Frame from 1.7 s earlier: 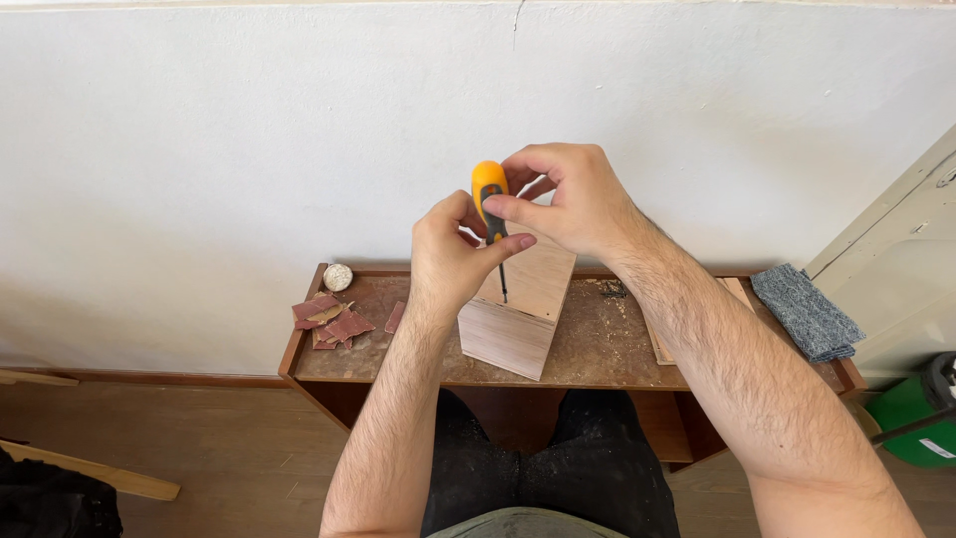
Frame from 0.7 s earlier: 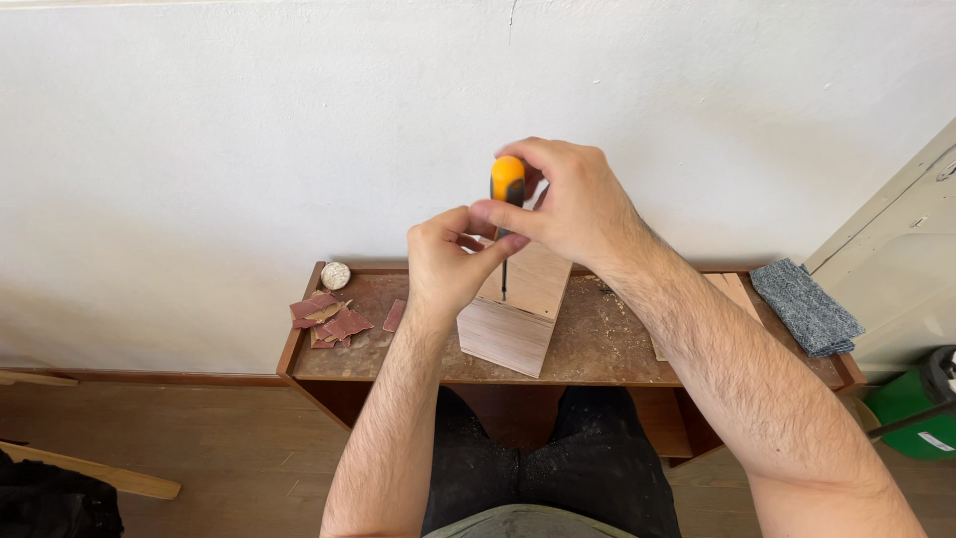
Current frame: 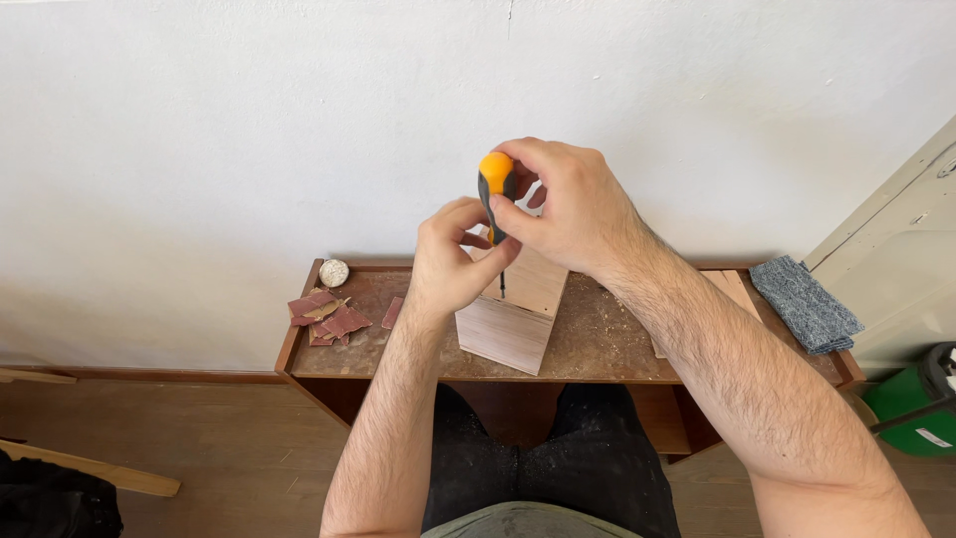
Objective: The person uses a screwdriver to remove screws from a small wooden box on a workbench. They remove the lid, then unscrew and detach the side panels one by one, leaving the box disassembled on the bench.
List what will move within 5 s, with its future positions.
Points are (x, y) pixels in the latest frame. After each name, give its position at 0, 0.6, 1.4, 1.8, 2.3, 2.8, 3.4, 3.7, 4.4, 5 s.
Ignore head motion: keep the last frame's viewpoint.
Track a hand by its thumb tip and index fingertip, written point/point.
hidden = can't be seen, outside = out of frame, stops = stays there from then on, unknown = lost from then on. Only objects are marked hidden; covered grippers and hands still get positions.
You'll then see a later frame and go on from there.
yellow and gray screwdriver: (497, 212) (517, 211) (594, 264) (620, 263) (628, 255) (582, 177) (459, 221) (465, 227) stops
small dark screw: (502, 293) (506, 288) (568, 288) hidden hidden hidden hidden hidden hidden hidden
left hand: (527, 240)/(511, 222) (503, 300)/(507, 290) (560, 292)/(555, 271) (535, 283)/(529, 280) (525, 280)/(520, 280) (466, 282)/(434, 249) (493, 316)/(472, 306) (495, 318)/(473, 309) (451, 272)/(453, 235) (477, 252)/(467, 240)
right hand: (487, 202)/(490, 160) (519, 193)/(511, 151) (570, 283)/(583, 281) (622, 281)/(621, 276) (620, 269)/(629, 259) (551, 176)/(561, 156) (436, 202)/(449, 170) (450, 209)/(460, 176) (441, 239)/(471, 216) (446, 232)/(468, 185)

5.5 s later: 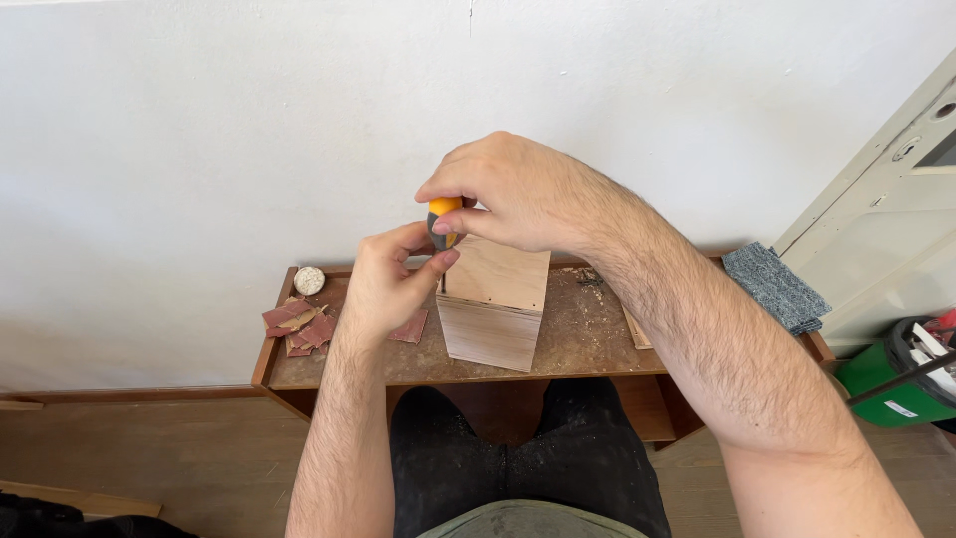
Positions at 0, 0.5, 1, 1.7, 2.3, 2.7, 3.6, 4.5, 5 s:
left hand: (455, 254)/(453, 236) (464, 248)/(454, 220) (470, 247)/(442, 233) (464, 244)/(426, 235) (461, 252)/(445, 231) (459, 250)/(458, 225) (463, 251)/(428, 234) (457, 242)/(430, 221) (456, 246)/(437, 217)
right hand: (431, 225)/(430, 208) (436, 203)/(457, 198) (429, 208)/(477, 200) (421, 207)/(478, 207) (432, 238)/(462, 215) (451, 226)/(442, 212) (415, 217)/(456, 207) (420, 226)/(433, 196) (421, 227)/(441, 186)

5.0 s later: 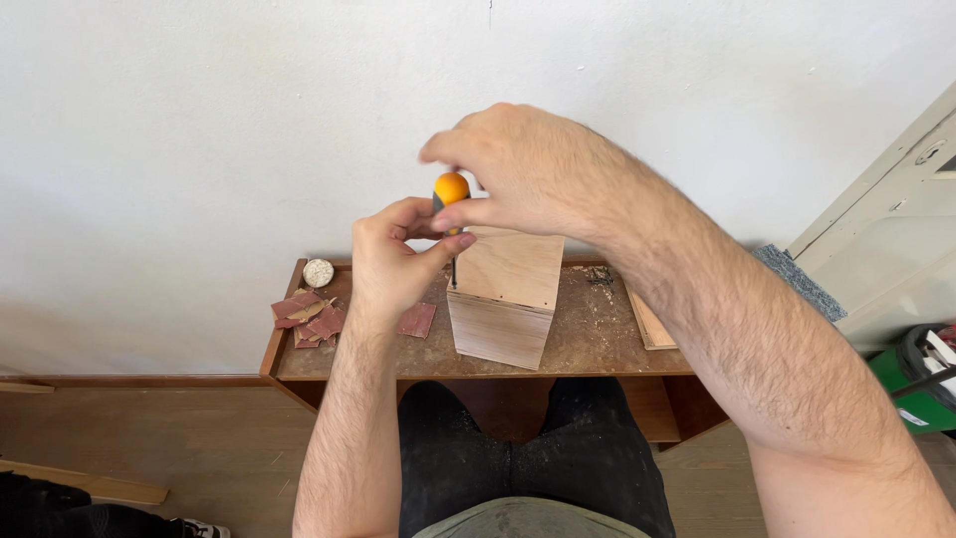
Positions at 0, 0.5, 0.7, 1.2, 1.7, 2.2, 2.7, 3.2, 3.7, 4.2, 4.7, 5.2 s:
yellow and gray screwdriver: (451, 218) (451, 215) (454, 216) (455, 217) (457, 211) (459, 216) (456, 214) (451, 212) (454, 211) (458, 222) (466, 219) (526, 182)
left hand: (468, 242)/(450, 212) (474, 235)/(441, 215) (484, 237)/(449, 200) (469, 230)/(469, 211) (463, 230)/(459, 210) (478, 234)/(451, 228) (480, 232)/(446, 207) (467, 232)/(464, 198) (473, 228)/(455, 217) (489, 240)/(454, 226) (479, 274)/(457, 227) (465, 282)/(464, 278)
right hand: (436, 221)/(456, 181) (437, 219)/(466, 180) (447, 196)/(472, 192) (463, 197)/(444, 209) (467, 189)/(440, 179) (425, 213)/(479, 189) (439, 201)/(477, 181) (449, 205)/(457, 195) (439, 212)/(428, 159) (439, 221)/(474, 197) (463, 213)/(462, 197) (537, 147)/(531, 123)

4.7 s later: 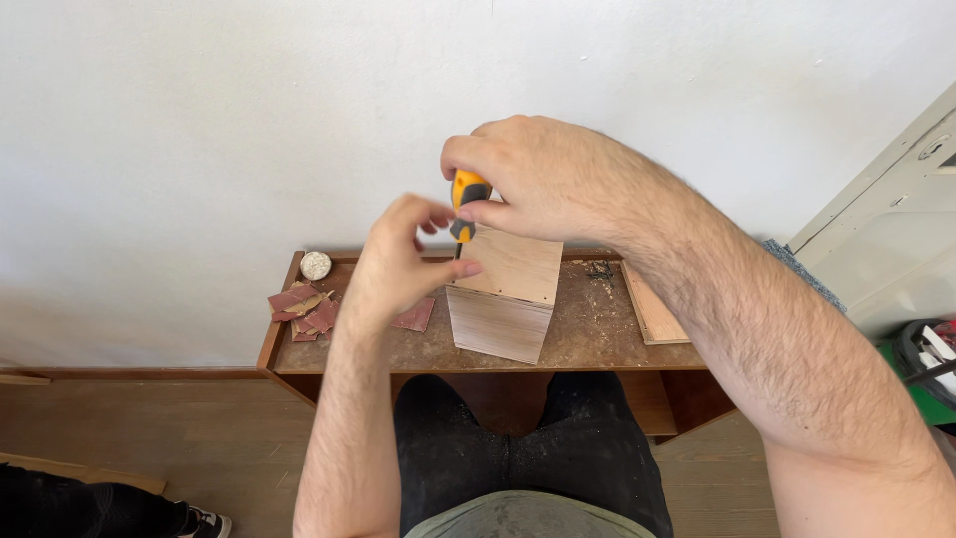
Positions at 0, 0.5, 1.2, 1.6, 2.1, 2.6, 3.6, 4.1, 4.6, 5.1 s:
yellow and gray screwdriver: (466, 214) (527, 175) (576, 255) (609, 249) (629, 195) (538, 150) (532, 147) (535, 152) (531, 144) (552, 151)
small dark screw: (459, 274) (463, 270) (536, 270) hidden hidden hidden hidden hidden hidden hidden
left hand: (479, 269)/(456, 221) (464, 277)/(463, 273) (540, 283)/(531, 255) (482, 270)/(463, 254) (484, 269)/(467, 255) (481, 270)/(472, 258) (480, 271)/(470, 257) (480, 270)/(466, 254) (478, 268)/(449, 242) (460, 256)/(463, 243)
right hand: (463, 207)/(461, 190) (538, 140)/(533, 115) (547, 269)/(537, 270) (605, 260)/(608, 257) (608, 185)/(604, 166) (532, 124)/(543, 108) (505, 115)/(540, 102) (516, 112)/(562, 114) (541, 126)/(528, 99) (534, 117)/(549, 88)

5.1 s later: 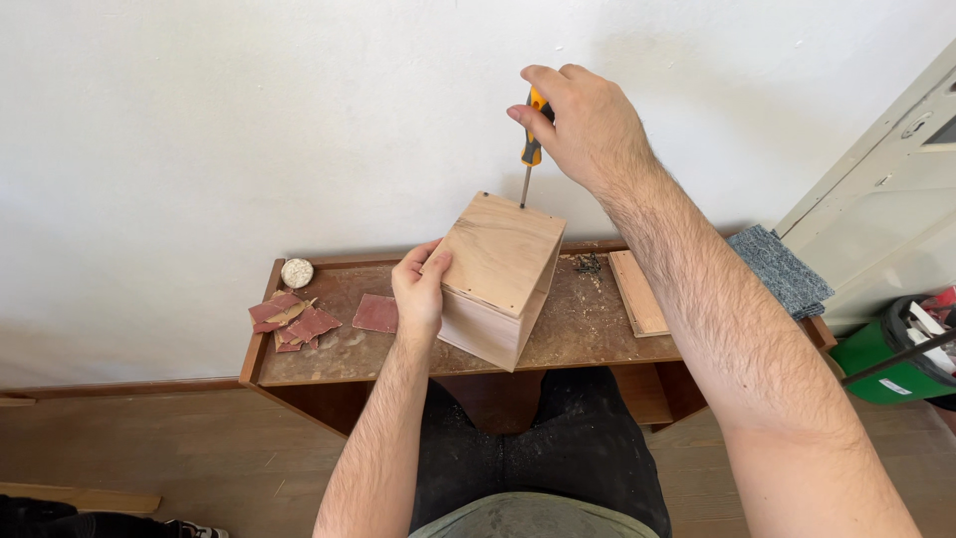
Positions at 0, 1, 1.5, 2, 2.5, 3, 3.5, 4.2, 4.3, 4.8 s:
yellow and gray screwdriver: (533, 145) (570, 164) (566, 164) (569, 159) (573, 158) (577, 159) (571, 161) (558, 161) (564, 161) (570, 162)
small dark screw: (523, 206) (553, 233) stops
left hand: (445, 256)/(448, 243) (446, 223)/(456, 219) (480, 208)/(475, 178) (578, 178)/(571, 173) (576, 176)/(583, 167) (579, 179)/(582, 180) (580, 186)/(577, 177) (583, 189)/(562, 186) (576, 183)/(572, 167) (587, 192)/(564, 176)
right hand: (513, 111)/(528, 80) (549, 124)/(580, 116) (549, 148)/(561, 123) (561, 143)/(561, 109) (565, 124)/(583, 130) (554, 116)/(601, 125) (536, 132)/(597, 124) (538, 130)/(600, 127) (556, 130)/(595, 127) (551, 127)/(602, 128)

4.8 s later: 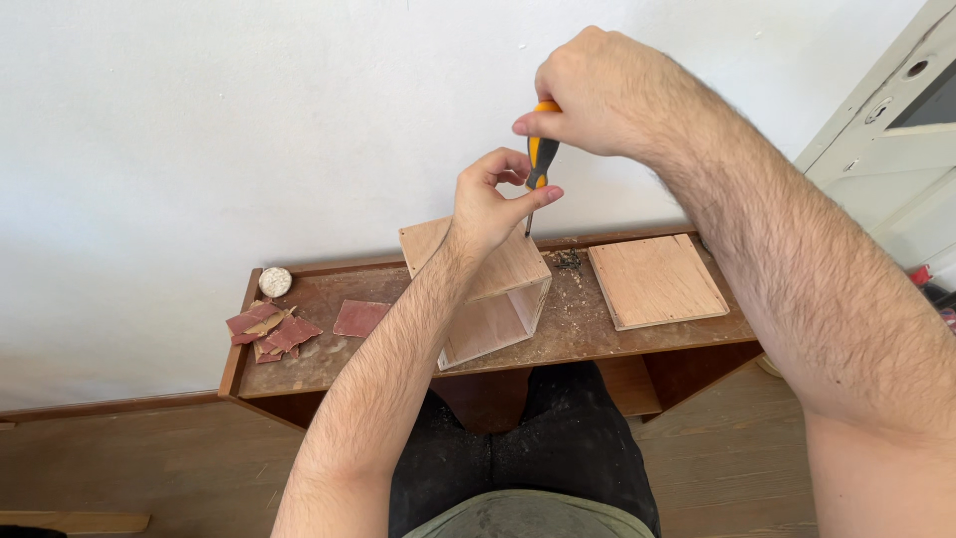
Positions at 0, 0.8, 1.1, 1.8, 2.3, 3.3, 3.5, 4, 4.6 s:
left hand: (558, 191)/(535, 176) (550, 186)/(550, 158) (549, 181)/(549, 165) (556, 186)/(539, 174) (556, 184)/(542, 176) (549, 182)/(555, 169) (550, 179)/(545, 172) (548, 186)/(552, 181) (543, 186)/(543, 172)
right hand: (517, 127)/(568, 126) (543, 127)/(544, 114) (526, 128)/(568, 122) (525, 133)/(543, 128) (521, 132)/(553, 108) (542, 97)/(539, 131) (538, 74)/(526, 116) (551, 94)/(550, 134) (538, 82)/(532, 125)

